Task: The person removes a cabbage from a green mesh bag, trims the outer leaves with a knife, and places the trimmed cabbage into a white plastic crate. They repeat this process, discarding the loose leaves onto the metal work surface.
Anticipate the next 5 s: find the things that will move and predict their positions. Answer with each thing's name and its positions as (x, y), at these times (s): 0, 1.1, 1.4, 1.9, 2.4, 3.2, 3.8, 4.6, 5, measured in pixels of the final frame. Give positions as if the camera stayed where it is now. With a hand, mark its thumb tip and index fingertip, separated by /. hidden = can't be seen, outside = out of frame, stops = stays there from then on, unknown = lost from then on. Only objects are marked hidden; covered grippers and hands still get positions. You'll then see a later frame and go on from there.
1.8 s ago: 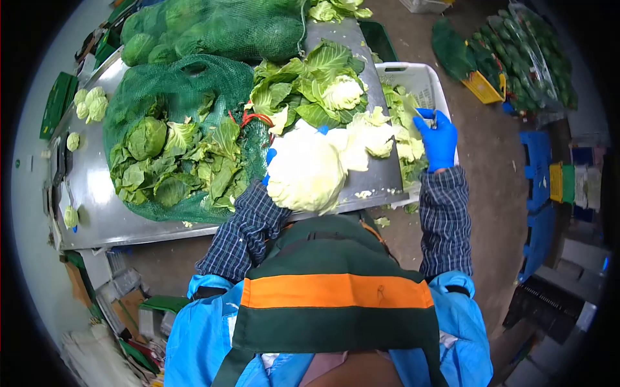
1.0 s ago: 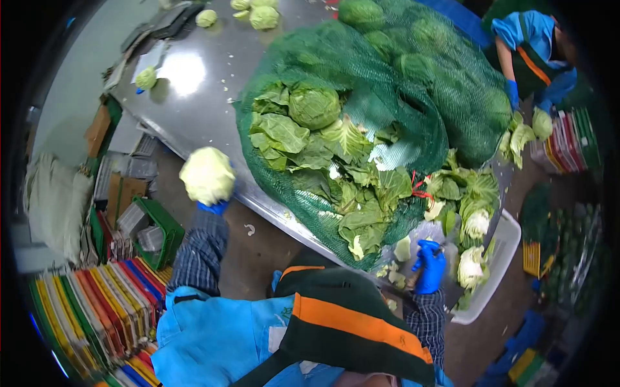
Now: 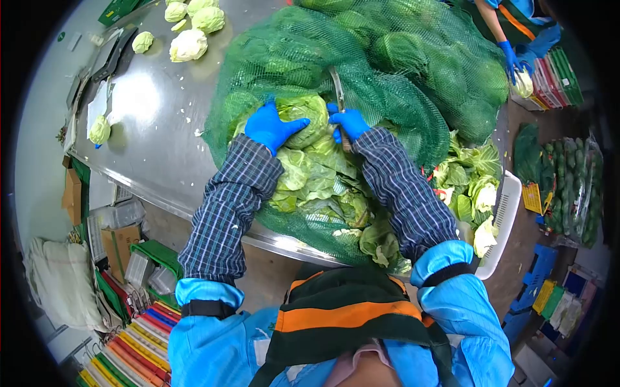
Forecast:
large green cabbage: (302, 120) (459, 230) (482, 236) (490, 241) (491, 238) (491, 236) (485, 243) (471, 244) (493, 244)
curved trimming knife: (339, 99) (477, 250) (494, 243) (504, 247) (495, 243) (489, 238) (485, 235) (494, 247) (498, 253)
left hand: (305, 123)/(269, 99) (458, 220)/(450, 200) (484, 247)/(489, 213) (485, 255)/(507, 221) (487, 253)/(505, 218) (488, 250)/(503, 212) (480, 252)/(494, 221) (464, 239)/(456, 219) (486, 253)/(491, 227)
right hand: (330, 117)/(327, 111) (465, 252)/(466, 243) (485, 253)/(485, 241) (497, 260)/(503, 251) (491, 258)/(492, 253) (483, 249)/(484, 245) (479, 247)/(489, 235) (497, 241)/(507, 234) (491, 260)/(491, 252)

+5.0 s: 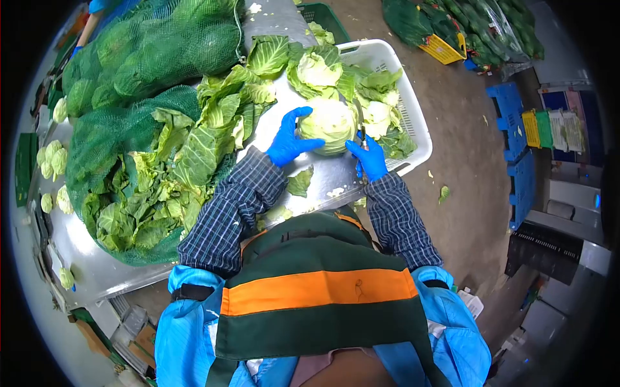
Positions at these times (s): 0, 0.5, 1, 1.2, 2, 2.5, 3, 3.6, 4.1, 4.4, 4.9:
large green cabbage: (326, 126) (302, 145) (311, 136) (306, 140) (312, 143) (324, 141) (321, 138) (336, 130) (323, 135) (328, 134) (335, 135)
curved trimming knife: (360, 128) (333, 134) (341, 124) (365, 139) (354, 123) (344, 111) (355, 114) (350, 114) (347, 115) (351, 114) (346, 114)
left hand: (320, 144)/(306, 113) (311, 164)/(268, 128) (316, 154)/(286, 117) (313, 158)/(292, 114) (320, 162)/(303, 108) (332, 160)/(311, 116) (328, 158)/(308, 112) (335, 150)/(316, 106) (312, 145)/(308, 107) (333, 156)/(311, 112) (333, 156)/(325, 112)
right hand: (348, 144)/(355, 133) (332, 158)/(337, 136) (347, 143)/(347, 128) (364, 147)/(366, 133) (372, 135)/(372, 124) (347, 137)/(349, 116) (359, 131)/(360, 111) (361, 127)/(361, 117) (336, 139)/(349, 117) (349, 140)/(356, 117) (369, 127)/(371, 117)

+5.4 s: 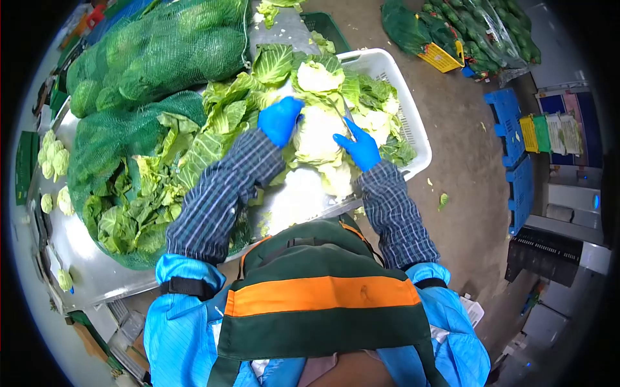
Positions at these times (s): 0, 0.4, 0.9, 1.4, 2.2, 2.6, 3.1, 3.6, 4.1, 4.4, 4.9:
large green cabbage: (320, 135) (326, 129) (337, 128) (324, 143) (332, 156) (325, 164) (325, 162) (302, 167) (299, 170) (299, 170) (272, 164)
curved trimming knife: (344, 121) (346, 114) (344, 127) (341, 140) (354, 119) (345, 118) (331, 137) (341, 124) (313, 144) (306, 142) (385, 109)
left hand: (311, 132)/(307, 107) (341, 151)/(310, 113) (340, 156)/(319, 115) (336, 163)/(311, 125) (329, 178)/(323, 129) (317, 189)/(318, 143) (331, 186)/(311, 139) (307, 179)/(291, 142) (305, 181)/(287, 144) (305, 179)/(288, 142) (254, 168)/(262, 151)
right hand: (335, 139)/(348, 116) (349, 139)/(352, 116) (367, 129)/(368, 120) (357, 156)/(356, 131) (344, 126)/(349, 113) (339, 126)/(347, 118) (334, 171)/(335, 146) (341, 147)/(341, 145) (314, 166)/(317, 142) (315, 165)/(316, 146) (373, 130)/(382, 109)

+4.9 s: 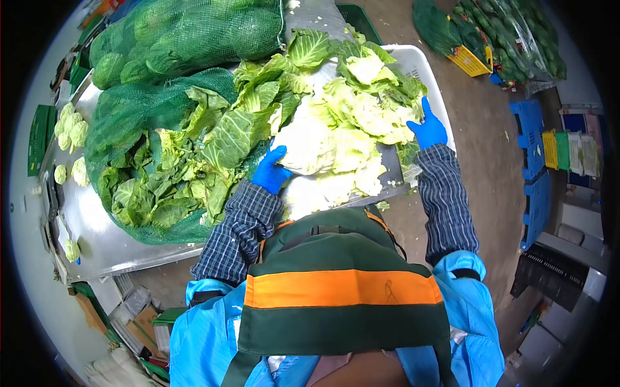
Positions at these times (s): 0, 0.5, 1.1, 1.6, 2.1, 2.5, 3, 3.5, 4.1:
large green cabbage: (304, 146) (304, 132) (302, 123) (188, 208) (119, 224) (62, 171) stops
leafy green cabbage: hidden hidden hidden (130, 196) (130, 196) (131, 196) (156, 210) (153, 213) (175, 156)
curved trimming knife: (418, 104) (367, 118) (356, 117) (245, 194) (203, 187) (217, 176) (314, 111) (155, 185) (223, 115)
left hand: (285, 148)/(293, 133) (267, 138)/(293, 124) (286, 166)/(308, 132) (140, 262)/(139, 237) (96, 238)/(104, 231) (125, 192)/(121, 183) (146, 210)/(138, 194) (149, 226)/(139, 214) (165, 222)/(149, 162)
right hand: (405, 124)/(415, 104) (349, 151)/(347, 135) (323, 165)/(334, 123) (250, 227)/(244, 214) (207, 222)/(208, 215) (215, 205)/(215, 197) (304, 122)/(304, 107) (157, 195)/(168, 195) (202, 167)/(213, 128)

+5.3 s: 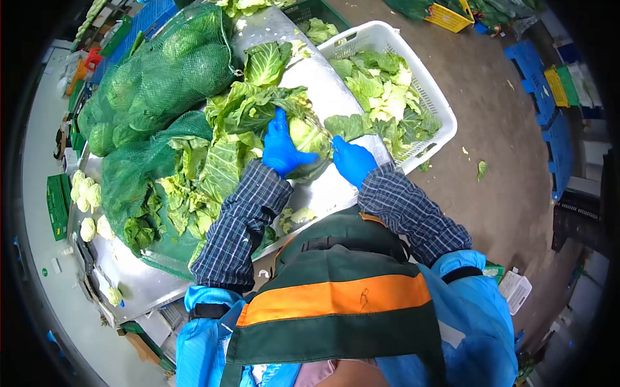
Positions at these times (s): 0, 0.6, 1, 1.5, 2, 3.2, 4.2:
leafy green cabbage: (306, 143) (313, 139) (306, 147) (277, 166) (296, 160) (306, 138) (303, 147)
curved trimming knife: (329, 141) (327, 136) (326, 133) (392, 94) (329, 131) hidden (347, 142)
left hand: (316, 158)/(276, 106) (317, 162)/(287, 106) (315, 166)/(283, 123) (291, 178)/(239, 140) (309, 173)/(267, 125) (315, 145)/(289, 109) (308, 160)/(276, 129)
right hand: (337, 155)/(336, 144) (340, 155)/(340, 150) (334, 157)/(329, 129) (373, 107)/(383, 92) (326, 146)/(326, 148) (334, 136)/(330, 149) (345, 153)/(343, 127)

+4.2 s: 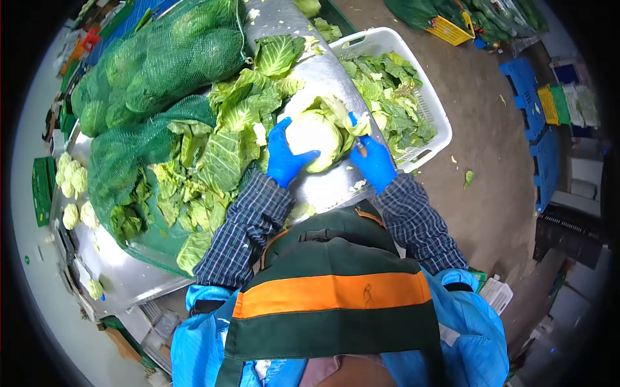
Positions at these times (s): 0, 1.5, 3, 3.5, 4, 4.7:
leafy green cabbage: (314, 141) (327, 147) (329, 141) (321, 128) (327, 133) (334, 143)
curved trimming knife: (356, 140) (377, 121) hidden (348, 111) (364, 123) (367, 99)
left hand: (319, 155)/(287, 121) (330, 161)/(303, 116) (327, 159)/(308, 115) (334, 148)/(302, 113) (339, 154)/(307, 117) (340, 168)/(325, 121)
right hand: (354, 151)/(355, 125) (374, 129)/(377, 115) (371, 117)/(376, 104) (345, 129)/(349, 121) (364, 134)/(375, 130) (366, 109)/(372, 106)

